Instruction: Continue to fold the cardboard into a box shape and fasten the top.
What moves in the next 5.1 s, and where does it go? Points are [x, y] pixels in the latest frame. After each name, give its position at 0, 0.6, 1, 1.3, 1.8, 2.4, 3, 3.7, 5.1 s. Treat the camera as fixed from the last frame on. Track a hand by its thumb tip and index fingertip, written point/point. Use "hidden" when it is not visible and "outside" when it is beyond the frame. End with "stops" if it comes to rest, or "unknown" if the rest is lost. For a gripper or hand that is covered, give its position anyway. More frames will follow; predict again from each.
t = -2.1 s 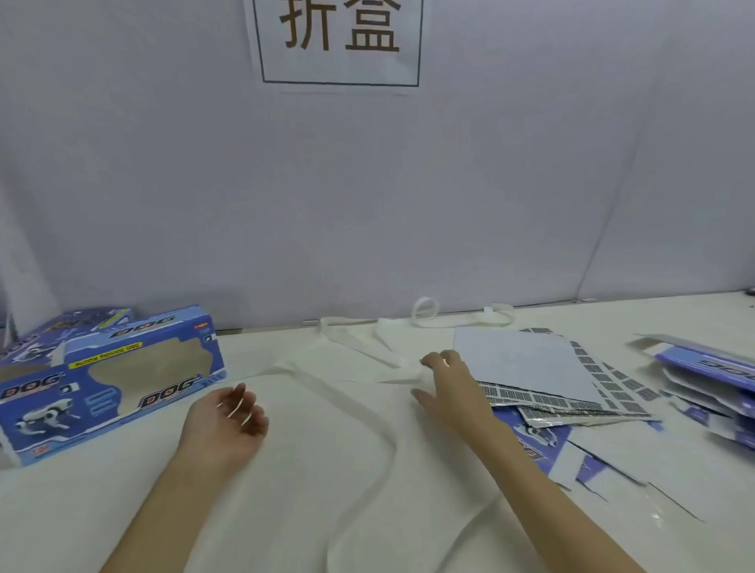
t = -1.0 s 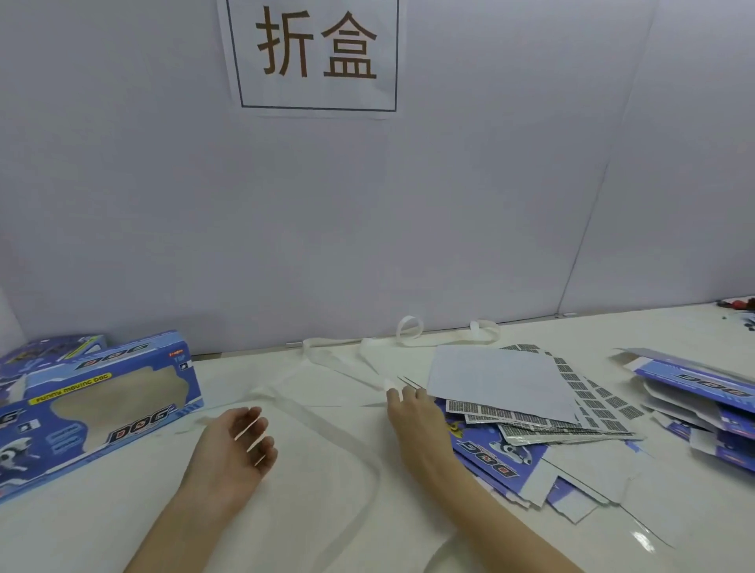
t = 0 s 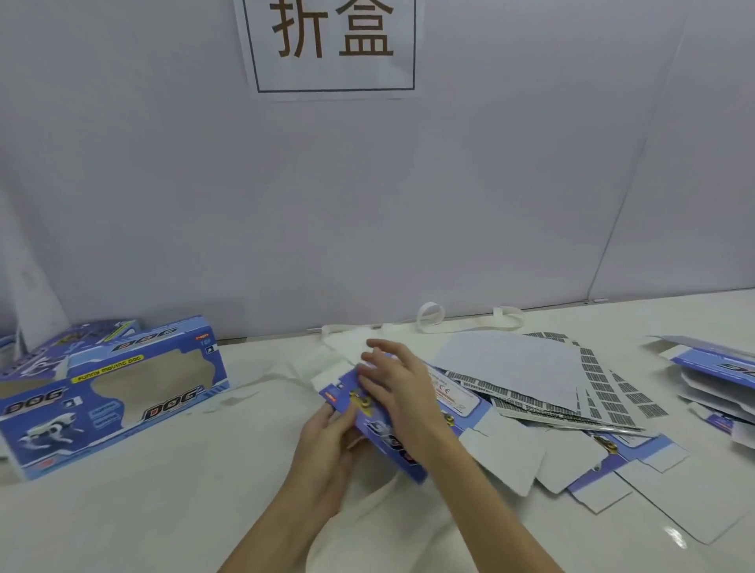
blue DOG toy cardboard box: [407, 411] [285, 355] [296, 328] [293, 320] [330, 317] [313, 325] [312, 327] [330, 347] [322, 336]
left hand: [359, 406]/[367, 394] [250, 355]/[201, 338] [284, 356]/[243, 334] [287, 354]/[290, 333] [302, 369]/[250, 332] [319, 379]/[251, 332] [312, 368]/[252, 328] [309, 372]/[247, 303] [347, 400]/[282, 312]
right hand: [368, 353]/[363, 344] [352, 357]/[356, 349] [354, 357]/[377, 323] [303, 393]/[347, 323] [391, 351]/[381, 324] [347, 374]/[368, 335] [350, 371]/[355, 351] [430, 306]/[420, 315] [460, 330]/[434, 291]

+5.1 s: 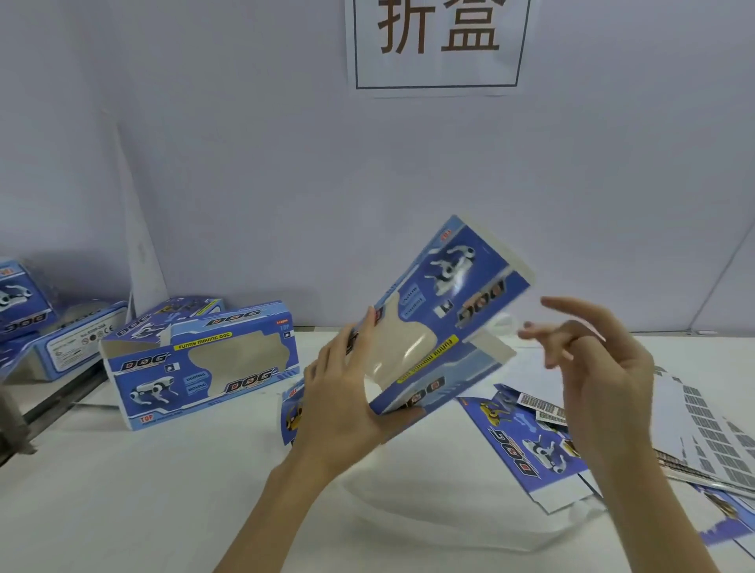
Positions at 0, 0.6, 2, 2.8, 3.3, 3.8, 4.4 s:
blue DOG toy cardboard box: [413, 337] [396, 348] hidden hidden [387, 345] [374, 349] [367, 366]
left hand: [429, 406]/[370, 307] [411, 379]/[380, 328] unknown
right hand: [562, 349]/[537, 303] [404, 370]/[434, 313] unknown

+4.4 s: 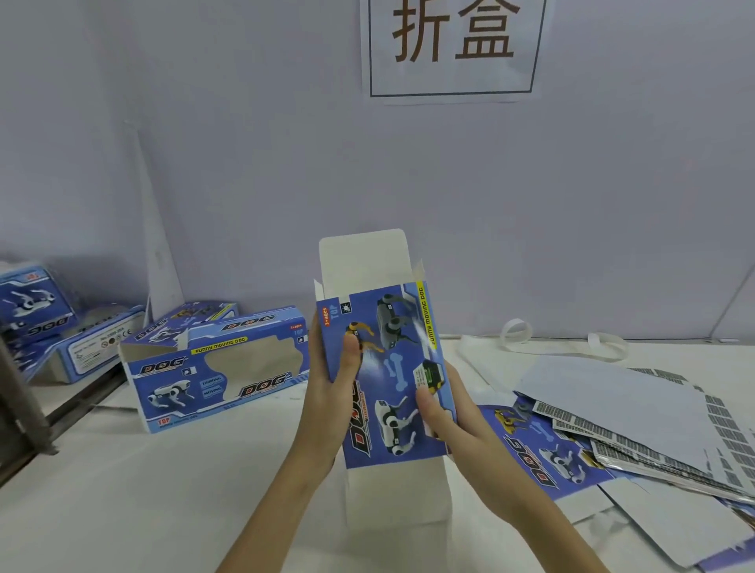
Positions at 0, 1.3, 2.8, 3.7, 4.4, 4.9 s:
blue DOG toy cardboard box: [383, 372] [431, 382] [428, 384] [441, 400] [465, 380] [423, 371]
left hand: [353, 337]/[336, 307] [405, 363]/[387, 321] [379, 339]/[358, 298] [399, 348]/[393, 314] [420, 347]/[401, 282] [374, 331]/[369, 287]
right hand: [419, 390]/[415, 353] [477, 356]/[491, 307] [461, 365]/[498, 281] [489, 338]/[491, 287] [539, 318]/[524, 287] [462, 351]/[482, 297]

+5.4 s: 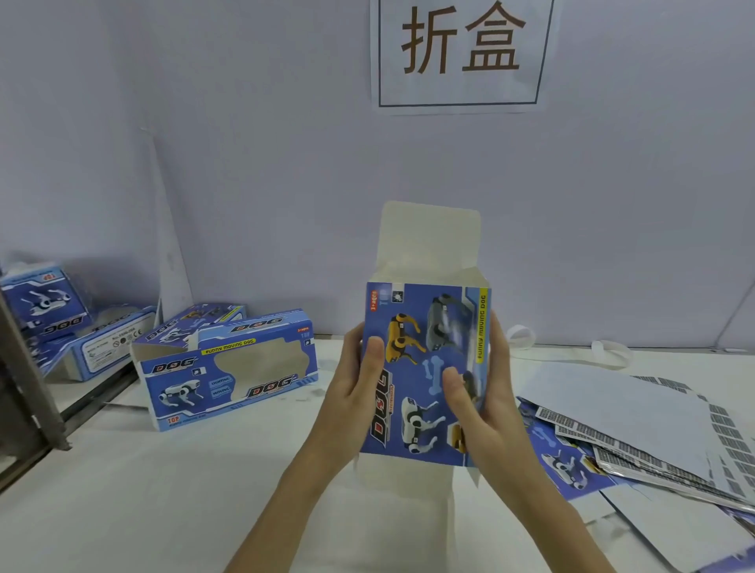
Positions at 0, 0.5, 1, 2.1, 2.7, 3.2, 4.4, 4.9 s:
blue DOG toy cardboard box: [425, 366] [380, 346] [474, 431] [431, 425] [402, 379] [396, 421] [386, 377] [389, 387]
left hand: [379, 346]/[387, 329] [380, 349]/[367, 324] [409, 421]/[449, 397] [402, 370]/[385, 336] [342, 344]/[333, 334] [346, 348]/[372, 363] [363, 335]/[341, 284] [365, 322]/[307, 266]
right hand: [449, 367]/[482, 304] [450, 377]/[469, 328] [495, 387]/[471, 381] [452, 386]/[453, 331] [432, 421]/[432, 407] [410, 402]/[408, 353] [412, 345]/[423, 302] [415, 327]/[457, 261]

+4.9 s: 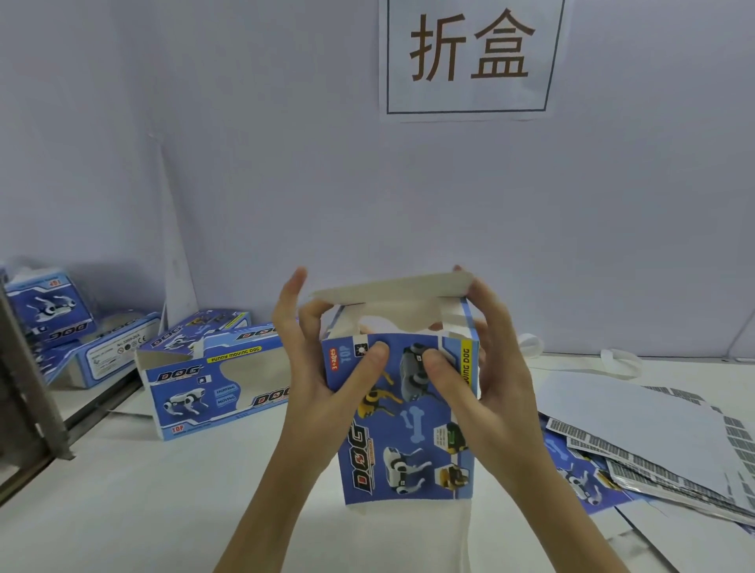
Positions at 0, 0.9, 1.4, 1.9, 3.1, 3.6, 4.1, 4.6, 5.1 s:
blue DOG toy cardboard box: [403, 402] [423, 404] [420, 406] [444, 364] [411, 388] [411, 389] [415, 390] [416, 390] [404, 366]
left hand: [379, 334]/[319, 276] [395, 340]/[391, 314] [381, 336]/[388, 313] [439, 365]/[379, 286] [438, 436]/[400, 318] [450, 434]/[415, 323] [453, 438]/[418, 325] [458, 439]/[422, 324] [441, 417]/[383, 304]
right hand: [430, 340]/[472, 272] [482, 350]/[478, 319] [488, 344]/[462, 318] [533, 333]/[512, 309] [455, 364]/[461, 319] [451, 367]/[458, 322] [462, 363]/[464, 321] [463, 363]/[471, 320] [435, 385]/[444, 326]

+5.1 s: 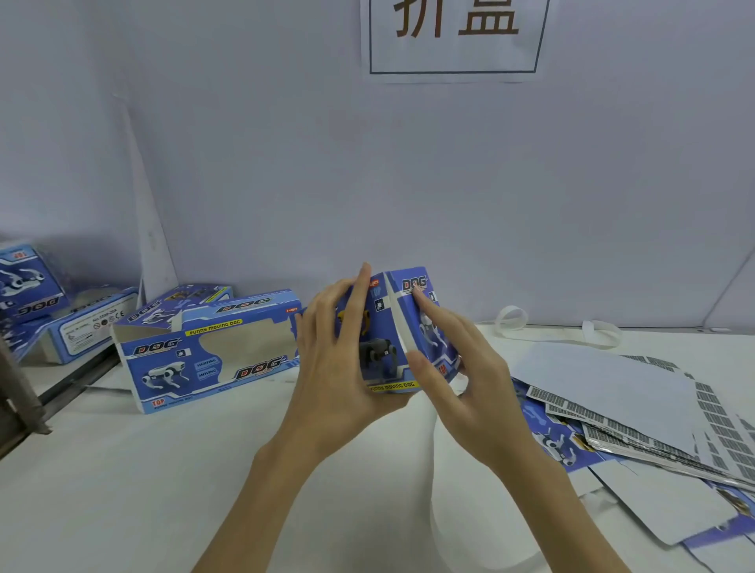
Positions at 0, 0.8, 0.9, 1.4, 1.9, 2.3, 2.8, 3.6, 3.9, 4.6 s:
blue DOG toy cardboard box: [383, 333] [387, 336] [387, 337] [387, 337] [384, 337] [376, 326] [362, 322] [366, 325] [364, 322] [370, 318]
left hand: [421, 384]/[362, 271] [420, 383]/[378, 279] [426, 384]/[386, 285] [428, 390]/[378, 273] [425, 385]/[383, 285] [417, 378]/[350, 261] [418, 367]/[402, 293] [420, 369]/[406, 291] [415, 367]/[404, 287] [413, 364]/[393, 289]
right hand: [414, 352]/[424, 292] [393, 370]/[421, 298] [399, 363]/[425, 299] [430, 348]/[421, 293] [402, 358]/[419, 297] [407, 372]/[415, 314] [431, 348]/[427, 303] [417, 359]/[421, 320] [412, 360]/[422, 315] [401, 359]/[424, 314]

